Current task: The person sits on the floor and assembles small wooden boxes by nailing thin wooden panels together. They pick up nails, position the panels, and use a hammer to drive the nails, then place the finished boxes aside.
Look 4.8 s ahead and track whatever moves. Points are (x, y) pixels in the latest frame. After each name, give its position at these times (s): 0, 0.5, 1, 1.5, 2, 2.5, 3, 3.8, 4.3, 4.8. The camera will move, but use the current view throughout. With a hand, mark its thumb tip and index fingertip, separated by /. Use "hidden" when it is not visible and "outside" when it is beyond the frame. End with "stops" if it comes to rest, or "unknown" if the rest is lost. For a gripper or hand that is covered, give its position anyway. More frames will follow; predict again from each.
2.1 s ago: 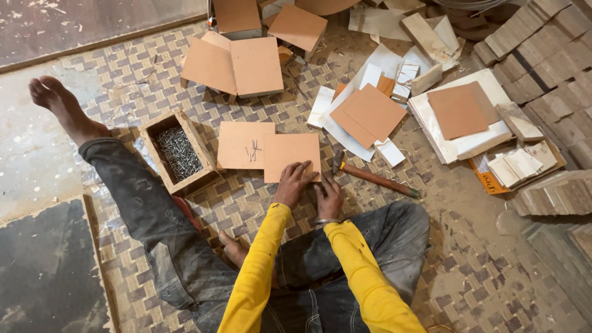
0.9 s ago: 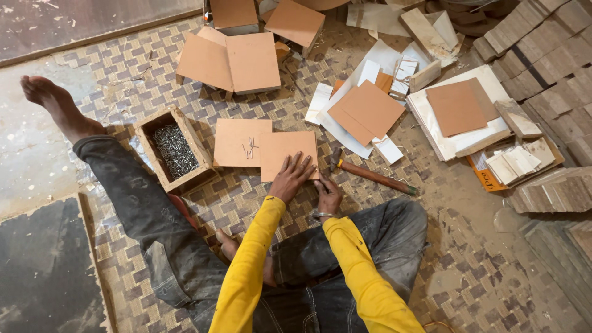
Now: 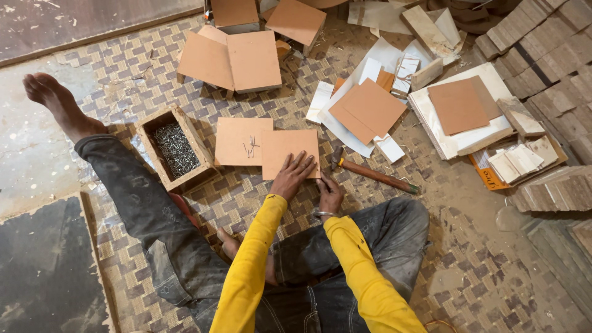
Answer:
right hand: (316, 174)/(321, 164) (320, 177)/(322, 166) (374, 168)/(380, 159) (364, 171)/(373, 166) (367, 173)/(377, 169) (365, 178)/(373, 174) (364, 179)/(374, 177) (358, 174)/(365, 171) (357, 181)/(368, 174) (364, 179)/(376, 178)

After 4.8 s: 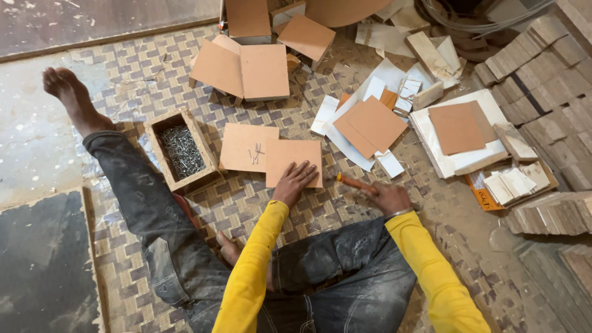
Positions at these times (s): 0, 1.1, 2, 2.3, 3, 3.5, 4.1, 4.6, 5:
hammer with reddish wooden handle: (370, 189) (369, 188) (364, 204) stops
square tan box panel: (294, 164) (294, 163) (297, 174) (295, 175) (292, 172) (291, 172) (286, 173) stops
left hand: (301, 184)/(321, 167) (298, 186)/(316, 163) (317, 156)/(314, 148) (316, 157)/(314, 149) (252, 152)/(255, 151) (267, 143)/(266, 142) (315, 151)/(315, 147) stops
right hand: (362, 193)/(373, 192) (365, 188)/(377, 190) (311, 165)/(319, 148) (312, 167)/(316, 151) (318, 161)/(321, 152) (317, 158)/(321, 148) (314, 160)/(317, 147) stops

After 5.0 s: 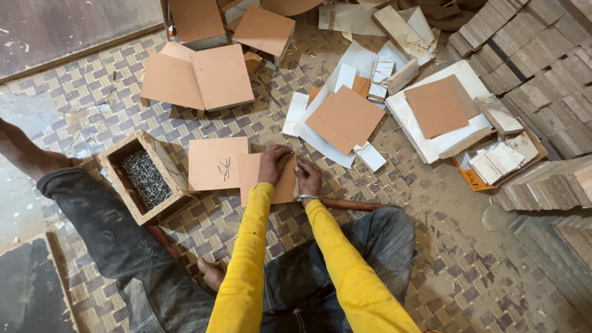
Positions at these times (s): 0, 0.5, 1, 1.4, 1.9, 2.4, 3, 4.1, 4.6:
hammer with reddish wooden handle: (348, 204) (348, 204) (352, 200) (346, 170) (333, 161) (332, 164) (334, 160) (334, 168) (334, 166)
left hand: (292, 152)/(292, 148) (293, 153)/(293, 149) (294, 153)/(295, 149) (294, 152)/(295, 148) (295, 153)/(295, 147) (296, 153)/(296, 146) (297, 152)/(297, 148) (287, 159)/(285, 133) (288, 158)/(286, 133)
right hand: (291, 161)/(295, 151) (292, 162)/(295, 153) (338, 205)/(338, 191) (342, 168)/(347, 171) (328, 158)/(336, 164) (327, 165)/(336, 162) (328, 158)/(338, 156) (324, 166)/(338, 166) (329, 170)/(339, 167)

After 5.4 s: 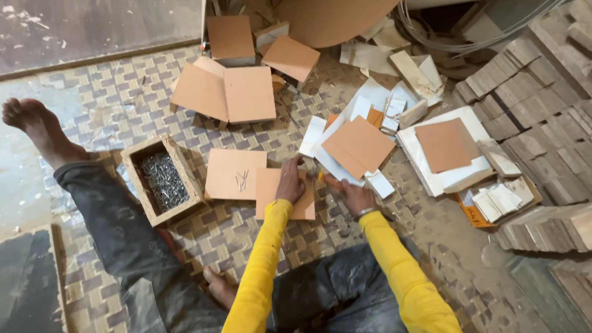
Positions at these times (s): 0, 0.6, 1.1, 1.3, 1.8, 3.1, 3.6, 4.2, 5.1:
hammer with reddish wooden handle: (343, 189) (356, 210) (401, 198) stops
square tan box panel: (285, 194) (284, 192) (308, 193) (310, 196) (300, 180) (291, 197) (290, 197) (297, 200) (299, 190)
small white wooden block: (380, 184) (380, 184) (380, 184) (380, 184) (380, 183) hidden (353, 219) hidden hidden
left hand: (299, 180)/(301, 154) (285, 212)/(270, 210) (287, 189)/(286, 184) (301, 173)/(294, 160) (289, 196)/(298, 175) (282, 214)/(289, 195) (275, 216)/(285, 195) (286, 215)/(296, 196) (289, 207)/(302, 182)
right hand: (341, 189)/(343, 185) (333, 195)/(341, 179) (334, 199)/(357, 179) (326, 191)/(333, 180) (360, 185)/(364, 188) (318, 202)/(325, 188) (353, 206)/(349, 201) (328, 222)/(336, 193) (312, 215)/(324, 213)

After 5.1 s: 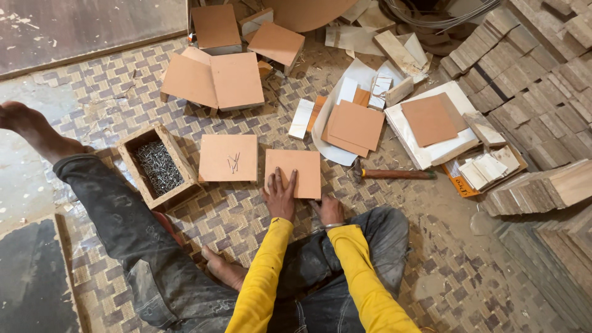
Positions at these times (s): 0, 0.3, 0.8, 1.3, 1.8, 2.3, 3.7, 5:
left hand: (285, 191)/(295, 166) (284, 191)/(296, 165) (284, 194)/(294, 165) (303, 185)/(319, 167) (305, 191)/(318, 168) (305, 192)/(320, 169) (299, 185)/(321, 169) (305, 186)/(323, 169)
right hand: (307, 198)/(319, 196) (311, 197)/(320, 192) (313, 195)/(319, 192) (317, 193)/(321, 187) (316, 191)/(320, 188) (312, 192)/(320, 182) stops

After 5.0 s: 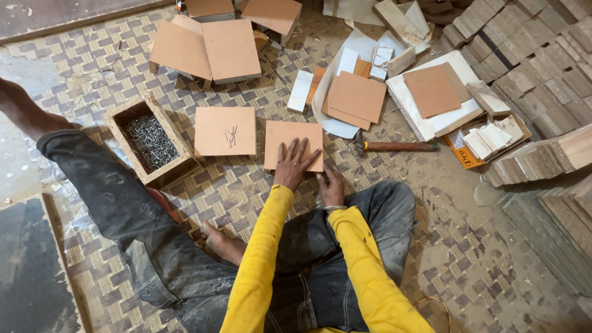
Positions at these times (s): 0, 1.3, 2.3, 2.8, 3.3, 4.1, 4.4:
hammer with reddish wooden handle: (393, 147) (393, 147) (393, 147) (393, 147) (392, 147) (381, 161) (368, 162)
left hand: (304, 164)/(323, 146) (311, 178)/(314, 151) (269, 136)/(271, 132) (315, 165)/(315, 161) stops
right hand: (316, 170)/(323, 156) (317, 182)/(317, 165) (319, 178)/(317, 166) (319, 188)/(315, 176) (377, 156)/(379, 141) (368, 166)/(377, 166) (358, 168)/(371, 167)

